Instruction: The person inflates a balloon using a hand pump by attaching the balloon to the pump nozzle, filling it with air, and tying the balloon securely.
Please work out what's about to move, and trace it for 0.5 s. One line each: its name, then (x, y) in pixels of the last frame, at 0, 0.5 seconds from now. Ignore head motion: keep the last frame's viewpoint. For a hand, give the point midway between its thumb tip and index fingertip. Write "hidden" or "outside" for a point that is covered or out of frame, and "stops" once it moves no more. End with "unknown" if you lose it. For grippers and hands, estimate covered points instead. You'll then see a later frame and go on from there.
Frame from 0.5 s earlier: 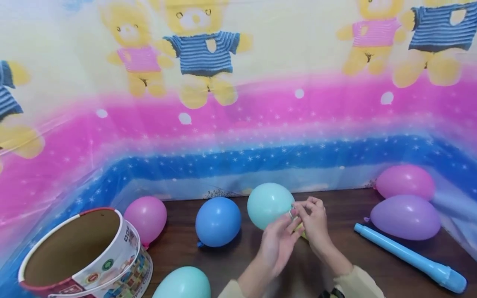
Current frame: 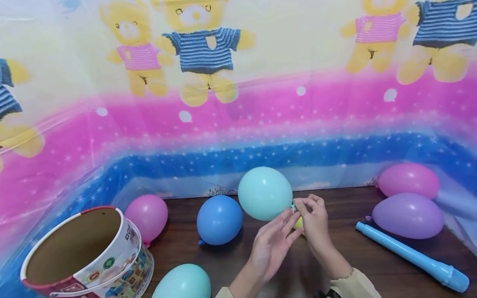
left hand: (280, 208) (267, 209)

